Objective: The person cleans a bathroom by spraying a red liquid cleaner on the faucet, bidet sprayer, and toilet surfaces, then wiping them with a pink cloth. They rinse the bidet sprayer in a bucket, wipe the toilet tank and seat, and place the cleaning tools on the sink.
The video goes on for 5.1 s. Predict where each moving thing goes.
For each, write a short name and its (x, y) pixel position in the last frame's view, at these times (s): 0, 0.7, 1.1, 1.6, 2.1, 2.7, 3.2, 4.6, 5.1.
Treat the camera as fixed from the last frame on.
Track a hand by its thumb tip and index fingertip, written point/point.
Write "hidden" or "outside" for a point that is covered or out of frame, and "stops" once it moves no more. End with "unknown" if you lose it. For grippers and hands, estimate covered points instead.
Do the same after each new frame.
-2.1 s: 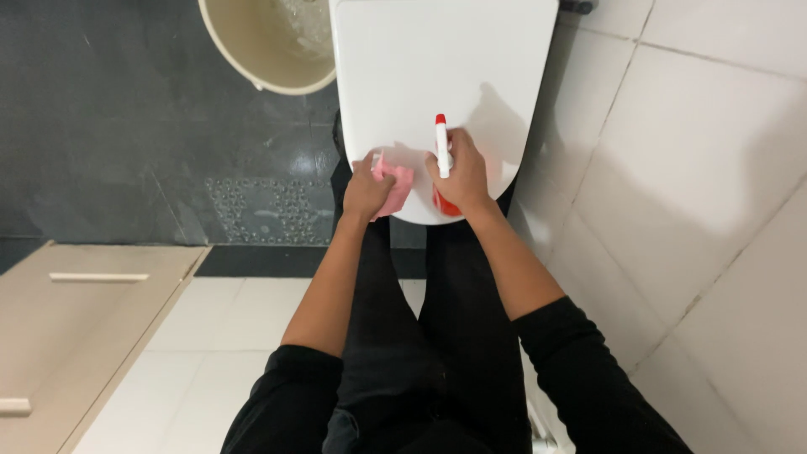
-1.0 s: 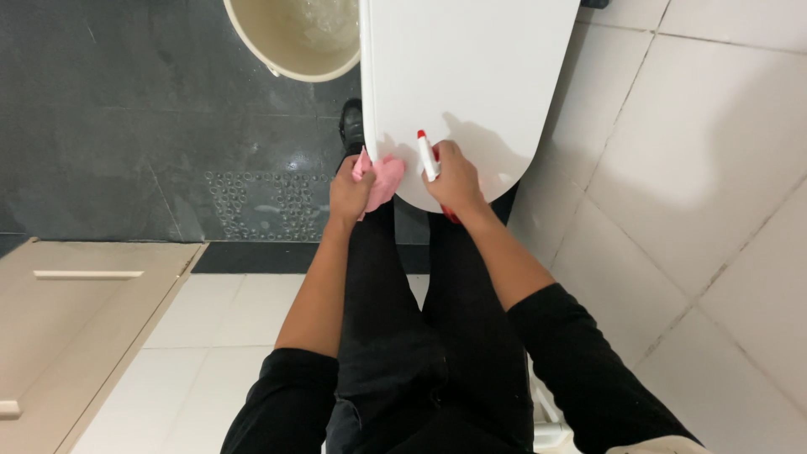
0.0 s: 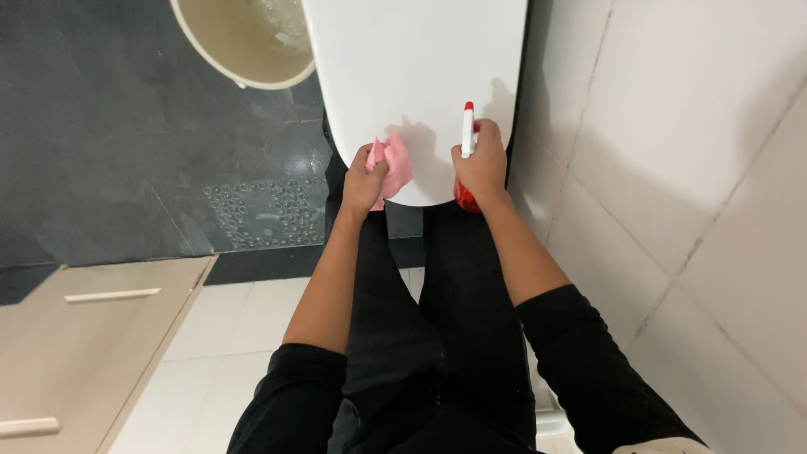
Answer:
red spray bottle with white trigger head: (468, 169) (467, 176) (474, 162) (537, 27) outside outside hidden hidden hidden
pink cloth: (392, 168) (398, 165) (398, 168) (405, 143) (388, 116) (383, 128) (413, 69) hidden (327, 62)
left hand: (384, 163)/(380, 146) (394, 162)/(387, 145) (393, 162)/(387, 145) (401, 132)/(396, 117) (375, 103)/(375, 78) (397, 152)/(397, 122) (334, 138)/(327, 122) (346, 130)/(312, 94) (339, 129)/(303, 99)
right hand: (459, 145)/(474, 131) (466, 153)/(477, 139) (469, 138)/(495, 111) (567, 15)/outside outside (412, 132)/(390, 131) (389, 102)/(410, 64) unknown

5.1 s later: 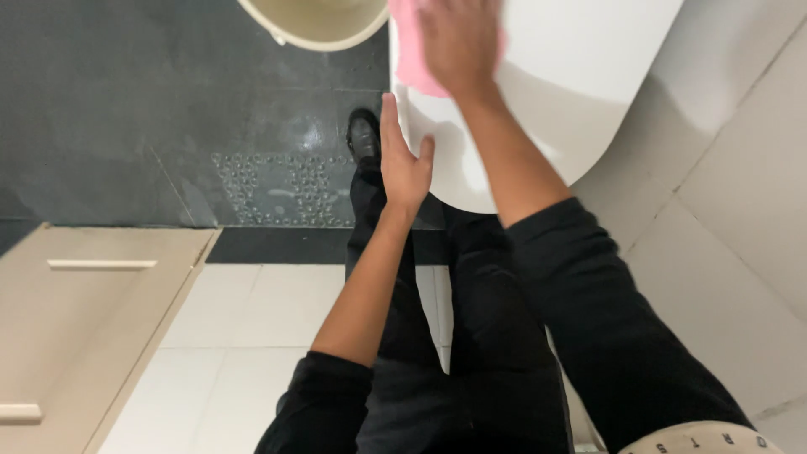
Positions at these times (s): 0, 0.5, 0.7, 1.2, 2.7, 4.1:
pink cloth: (426, 48) (519, 88) (558, 105) (525, 79) (435, 18) hidden
left hand: (428, 138)/(388, 96) (452, 142)/(371, 96) (454, 141)/(374, 93) (402, 105)/(375, 80) (434, 147)/(388, 88) (457, 166)/(396, 88)

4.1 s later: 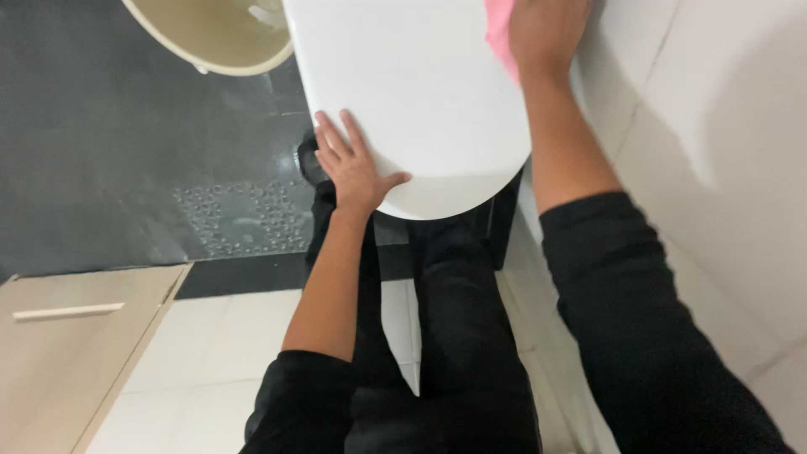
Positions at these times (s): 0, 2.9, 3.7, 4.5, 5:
pink cloth: hidden hidden (473, 196) (431, 160) (400, 132)
left hand: (411, 176)/(337, 112) (368, 170)/(309, 144) (402, 179)/(364, 143) (423, 237)/(390, 163) (357, 221)/(355, 203)

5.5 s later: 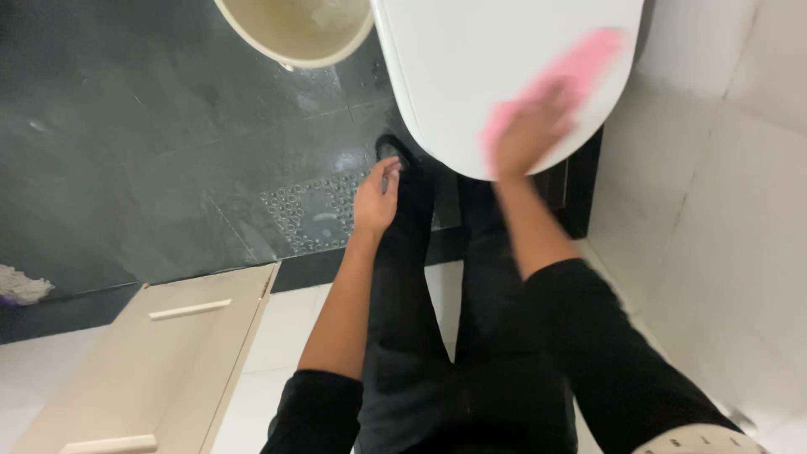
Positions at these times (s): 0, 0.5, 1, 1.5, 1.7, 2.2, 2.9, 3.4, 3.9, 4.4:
red spray bottle with white trigger head: hidden hidden hidden outside (456, 92) (422, 213) (439, 222) (443, 222) (462, 207) (453, 219)
pink cloth: (552, 98) (416, 160) (422, 176) (404, 163) (395, 175) (353, 215) (358, 203) (374, 195) stops
left hand: (394, 172)/(393, 160) (399, 148)/(416, 140) (416, 169)/(428, 167) (399, 160)/(408, 154) (384, 170)/(393, 164) (348, 211)/(350, 219) (353, 200)/(354, 205) (369, 191)/(367, 201) stops
right hand: (527, 103)/(556, 83) (440, 131)/(433, 121) outside outside (479, 73)/(503, 36) (422, 191)/(446, 152) (441, 187)/(449, 183) (442, 195)/(451, 188) (453, 189)/(467, 179) (448, 205)/(458, 183)

